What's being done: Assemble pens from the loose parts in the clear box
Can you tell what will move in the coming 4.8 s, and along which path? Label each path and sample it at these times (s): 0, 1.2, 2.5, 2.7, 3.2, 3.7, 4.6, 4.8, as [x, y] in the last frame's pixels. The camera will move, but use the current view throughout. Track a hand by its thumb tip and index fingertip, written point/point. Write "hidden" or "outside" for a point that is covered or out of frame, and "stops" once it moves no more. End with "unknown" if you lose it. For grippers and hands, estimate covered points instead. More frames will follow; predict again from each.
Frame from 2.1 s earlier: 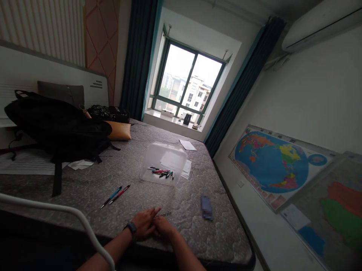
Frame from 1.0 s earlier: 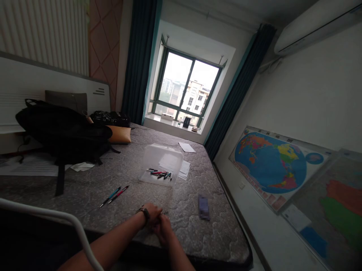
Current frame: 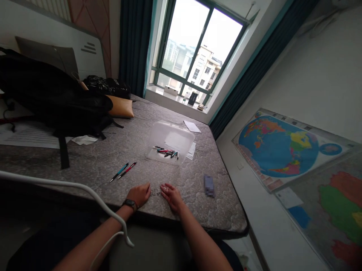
red pen with black grip: [165, 186] [182, 172] [168, 182] [169, 184] [176, 151] hidden hidden hidden
red pen with black grip: [127, 170] [127, 170] [127, 170] [127, 170] [127, 170] [127, 170] [157, 184] [158, 185]
left hand: [151, 189]/[149, 190] [150, 188]/[149, 189] [150, 189]/[152, 179] [150, 188]/[152, 182] [149, 189]/[151, 186] [148, 187]/[150, 184] [156, 187]/[157, 185] [159, 189]/[158, 186]
right hand: [166, 190]/[167, 185] [179, 172]/[178, 174] [170, 182]/[169, 182] [171, 182]/[169, 182] [168, 177]/[168, 175] [162, 186]/[161, 187] [165, 180]/[162, 186] [166, 180]/[163, 187]

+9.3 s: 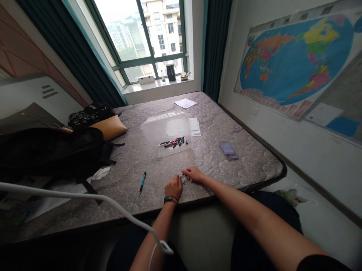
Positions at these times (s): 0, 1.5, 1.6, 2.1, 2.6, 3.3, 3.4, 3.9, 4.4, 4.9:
red pen with black grip: [182, 176] hidden [181, 176] [180, 177] [180, 176] [180, 176] [180, 177] [182, 177] [181, 186] [179, 188]
left hand: [180, 179]/[180, 181] [179, 179]/[181, 176] [180, 179]/[181, 176] [181, 179]/[180, 177] [181, 179]/[180, 178] [180, 179]/[180, 180] [181, 179]/[180, 179] [182, 180]/[182, 178] [181, 189]/[180, 184] [178, 192]/[178, 187]
right hand: [183, 171]/[186, 177] [181, 174]/[184, 180] [181, 172]/[184, 179] [181, 173]/[184, 180] [180, 173]/[185, 181] [181, 174]/[185, 181] [181, 175]/[184, 180] [182, 173]/[187, 181] [187, 180]/[189, 185] [186, 167]/[187, 171]

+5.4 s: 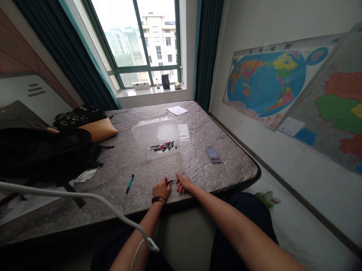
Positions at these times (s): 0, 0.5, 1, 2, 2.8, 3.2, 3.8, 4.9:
red pen with black grip: [169, 183] [168, 176] [169, 176] [168, 176] [168, 175] [169, 176] [159, 180] [157, 184]
left hand: [169, 182]/[167, 181] [169, 178]/[168, 176] [169, 177]/[169, 178] [167, 177]/[169, 175] [168, 177]/[169, 177] [170, 176]/[168, 177] [165, 178]/[166, 175] [164, 176]/[164, 174]
right hand: [176, 172]/[176, 182] [169, 171]/[173, 175] [171, 171]/[174, 175] [170, 173]/[173, 172] [171, 172]/[172, 172] [172, 171]/[174, 171] [177, 166]/[179, 167] [168, 167]/[168, 166]

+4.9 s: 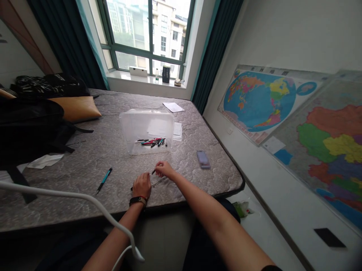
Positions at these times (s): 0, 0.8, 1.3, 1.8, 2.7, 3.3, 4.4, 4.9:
red pen with black grip: [139, 184] [140, 183] [139, 184] [140, 184] [140, 184] [140, 183] [139, 183] [145, 179]
right hand: [155, 167]/[156, 165] [159, 170]/[160, 174] [156, 179]/[157, 178] [161, 168]/[161, 172] [165, 174]/[164, 179] [165, 174]/[165, 176] [161, 179]/[161, 181] [158, 176]/[159, 177]

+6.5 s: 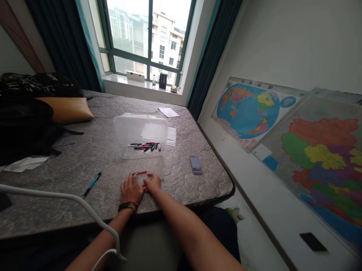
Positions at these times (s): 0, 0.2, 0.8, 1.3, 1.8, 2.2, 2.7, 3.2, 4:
red pen with black grip: [141, 172] [143, 173] [146, 171] [146, 173] [143, 173] [141, 175] [149, 178] [147, 178] [142, 176]
left hand: [139, 184]/[137, 174] [139, 184]/[136, 174] [140, 185]/[141, 173] [143, 186]/[146, 173] [143, 185]/[147, 172] [141, 184]/[140, 171] [147, 185]/[152, 178] [146, 184]/[150, 180] [142, 181]/[144, 180]
right hand: [144, 180]/[147, 174] [149, 173]/[153, 170] [148, 172]/[148, 170] [149, 173]/[147, 174] [148, 175]/[149, 175] [149, 178]/[147, 174] [153, 170]/[146, 174] [150, 171]/[144, 175] [143, 179]/[144, 177]

